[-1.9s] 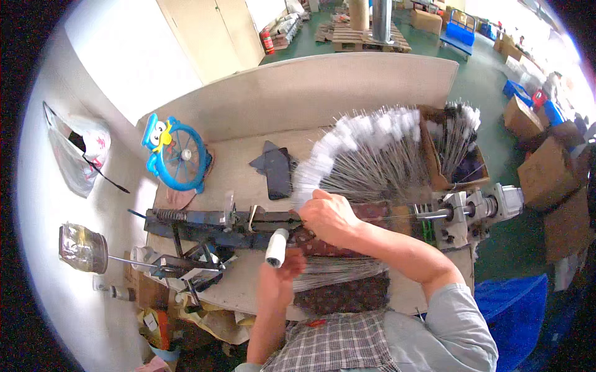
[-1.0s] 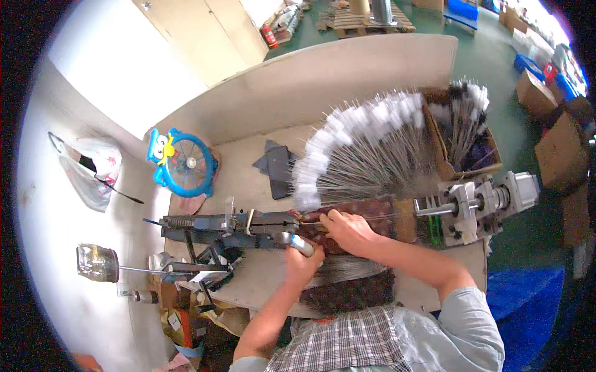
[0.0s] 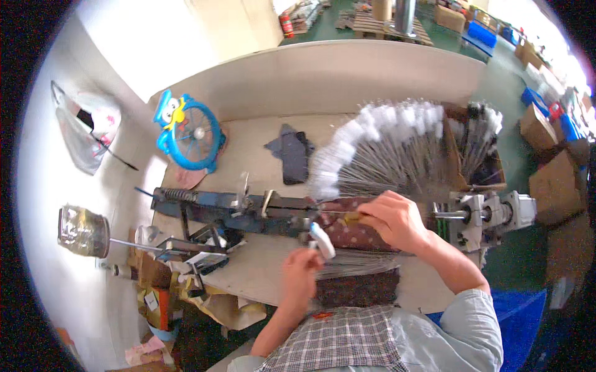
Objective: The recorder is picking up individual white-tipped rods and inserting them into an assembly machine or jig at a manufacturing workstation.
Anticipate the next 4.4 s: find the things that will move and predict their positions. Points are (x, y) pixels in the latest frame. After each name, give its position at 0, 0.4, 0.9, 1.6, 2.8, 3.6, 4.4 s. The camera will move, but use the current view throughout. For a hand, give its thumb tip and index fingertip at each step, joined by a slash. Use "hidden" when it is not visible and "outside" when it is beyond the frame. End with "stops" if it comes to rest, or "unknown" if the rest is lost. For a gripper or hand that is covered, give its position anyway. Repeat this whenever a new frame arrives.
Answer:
brass bristle clip: (352, 219) (372, 210) (344, 201) (335, 213) (331, 212) (337, 211) (349, 225)
left hand: (312, 253)/(314, 257) (362, 218)/(366, 219) (331, 215)/(338, 217) (313, 216)/(329, 214) (331, 219)/(331, 216) (329, 216)/(334, 213) (270, 253)/(276, 248)
right hand: (367, 221)/(364, 209) (386, 213)/(385, 204) (360, 203)/(363, 198) (339, 217)/(340, 204) (345, 223)/(340, 211) (360, 221)/(358, 208) (376, 258)/(376, 253)

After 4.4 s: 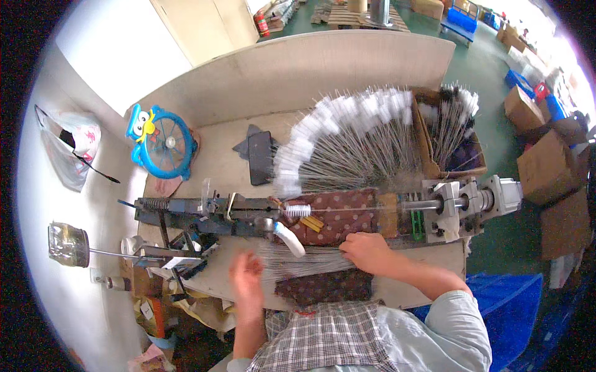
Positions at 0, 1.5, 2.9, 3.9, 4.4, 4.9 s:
white clamp lever handle: (290, 239) (290, 239) (244, 240) (279, 236) stops
brass bristle clip: (312, 223) (312, 223) hidden hidden (306, 240) (319, 206)
wire brush rod: hidden hidden (355, 209) (341, 210) stops
left hand: (240, 256)/(246, 252) (277, 268)/(298, 282) (251, 247)/(268, 251) (295, 243)/(285, 240) (206, 256)/(213, 258) (302, 227)/(310, 226)
right hand: (346, 255)/(346, 250) (395, 240)/(388, 234) (283, 214)/(289, 213) (308, 236)/(308, 230) (315, 241)/(307, 231) (333, 209)/(333, 200)

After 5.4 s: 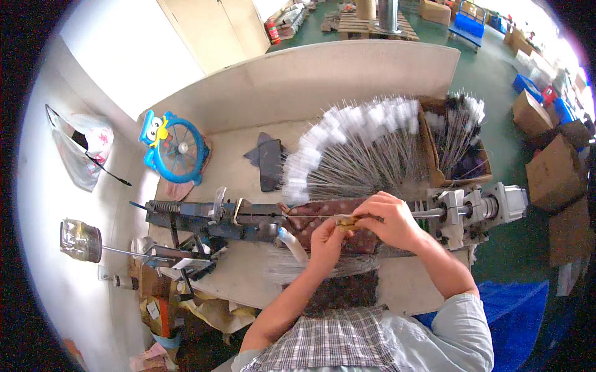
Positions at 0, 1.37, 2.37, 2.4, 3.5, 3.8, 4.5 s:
brass bristle clip: (347, 223) (295, 218) hidden hidden (295, 218) (295, 218) hidden
left hand: (342, 223)/(347, 221) (283, 222)/(299, 218) (293, 222)/(300, 222) (293, 222)/(300, 221) (297, 225)/(298, 221) (283, 222)/(295, 217) (281, 226)/(295, 217)
right hand: (361, 222)/(359, 213) (302, 225)/(302, 209) (305, 228)/(299, 215) (304, 228)/(298, 214) (313, 228)/(305, 214) (302, 229)/(299, 213) (303, 229)/(298, 215)

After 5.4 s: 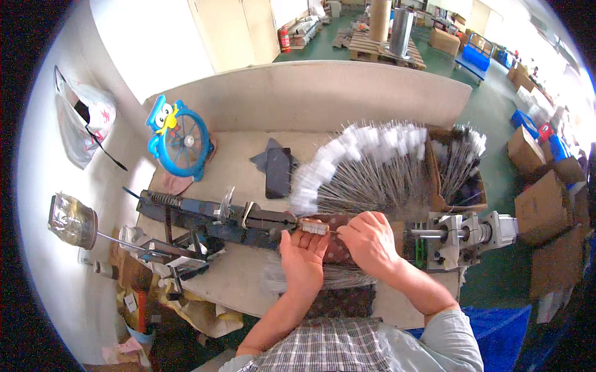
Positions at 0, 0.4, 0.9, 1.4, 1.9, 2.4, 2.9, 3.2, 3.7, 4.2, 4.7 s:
white clamp lever handle: hidden hidden (313, 253) (313, 253) (265, 245) (265, 245) (265, 245) (264, 248) (309, 250) (300, 248) (300, 248)
brass bristle clip: (315, 227) (320, 232) (325, 234) (325, 234) (325, 234) (325, 234) (325, 234) (325, 234) (325, 234) (327, 244) (329, 252)
wire brush rod: (331, 231) (331, 231) (331, 231) (331, 231) (331, 231) (336, 246) hidden hidden hidden hidden hidden
wire brush rod: hidden hidden hidden hidden hidden (373, 191) (324, 228) (370, 232) (355, 227) stops
left hand: (284, 231)/(306, 223) (287, 236)/(307, 229) (169, 285)/(177, 283) (225, 279)/(226, 271) (241, 252)/(271, 258) (391, 231)/(388, 228) (320, 263)/(319, 255) (248, 244)/(272, 250) (306, 244)/(307, 243) (246, 251)/(248, 253) (211, 260)/(218, 260)
right hand: (345, 240)/(344, 231) (352, 244)/(353, 236) (372, 271)/(371, 268) (384, 270)/(381, 265) (392, 268)/(388, 261) (413, 217)/(405, 206) (333, 234)/(334, 230) (300, 230)/(307, 229) (337, 243)/(332, 236) (329, 250)/(328, 246) (336, 256)/(333, 248)

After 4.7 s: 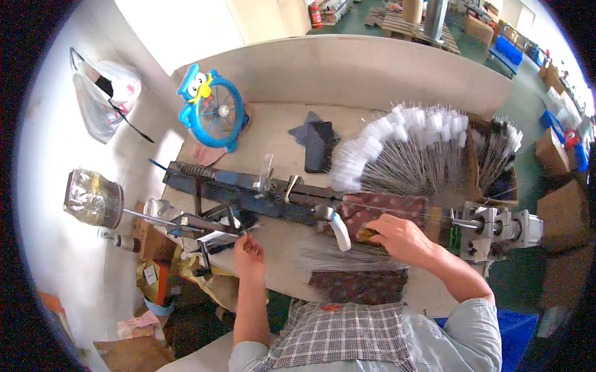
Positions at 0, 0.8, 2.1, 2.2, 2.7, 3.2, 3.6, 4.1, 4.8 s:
brass bristle clip: (367, 234) (391, 224) (350, 204) (352, 205) (354, 206) (350, 205) (353, 205) (354, 203) (354, 214)
left hand: (241, 235)/(247, 236) (367, 212)/(370, 213) (344, 209)/(346, 208) (348, 211)/(348, 205) (347, 211)/(350, 209) (334, 211)/(345, 210) (343, 211)/(348, 209) (349, 211)/(352, 205) (327, 213)/(348, 206)
right hand: (374, 239)/(372, 230) (405, 225)/(404, 215) (361, 219)/(360, 207) (368, 220)/(366, 207) (368, 218)/(367, 202) (359, 218)/(357, 203) (362, 217)/(363, 201) (367, 217)/(366, 204) (387, 223)/(387, 212)

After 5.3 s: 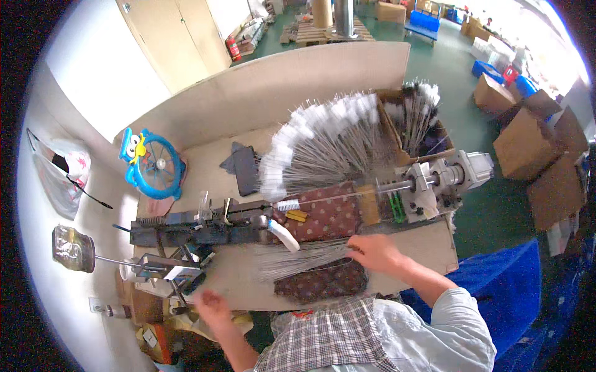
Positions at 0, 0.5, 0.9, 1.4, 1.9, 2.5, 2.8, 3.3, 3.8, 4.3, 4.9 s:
white clamp lever handle: (283, 235) (283, 235) (286, 236) (233, 237) (233, 237) (233, 237) (254, 236) (279, 235) stops
brass bristle clip: (297, 216) (297, 216) (297, 216) (297, 216) (297, 216) (297, 216) (297, 216) (297, 216) (296, 224) (306, 227) (313, 204)
wire brush rod: (326, 198) (326, 198) (326, 198) (326, 198) (304, 210) hidden hidden hidden hidden hidden hidden
wire brush rod: hidden (318, 272) (323, 269) (325, 228) (326, 175) (272, 210) (339, 204) (313, 202) stops
left hand: (194, 292)/(201, 291) (178, 297)/(187, 294) (275, 237)/(280, 234) (238, 249)/(263, 254) (335, 205)/(335, 204) (294, 251)/(295, 253) (253, 233)/(268, 236) (284, 232)/(286, 233) (220, 260)/(226, 261) (211, 268)/(216, 267) (204, 269)/(210, 269)
right hand: (349, 253)/(352, 248) (361, 265)/(359, 257) (377, 262)/(370, 260) (420, 240)/(415, 235) (380, 183)/(369, 172) (286, 215)/(286, 210) (276, 214)/(277, 212) (317, 230)/(308, 225) (306, 229)/(301, 220) (320, 228)/(310, 218) (326, 205)/(323, 195)

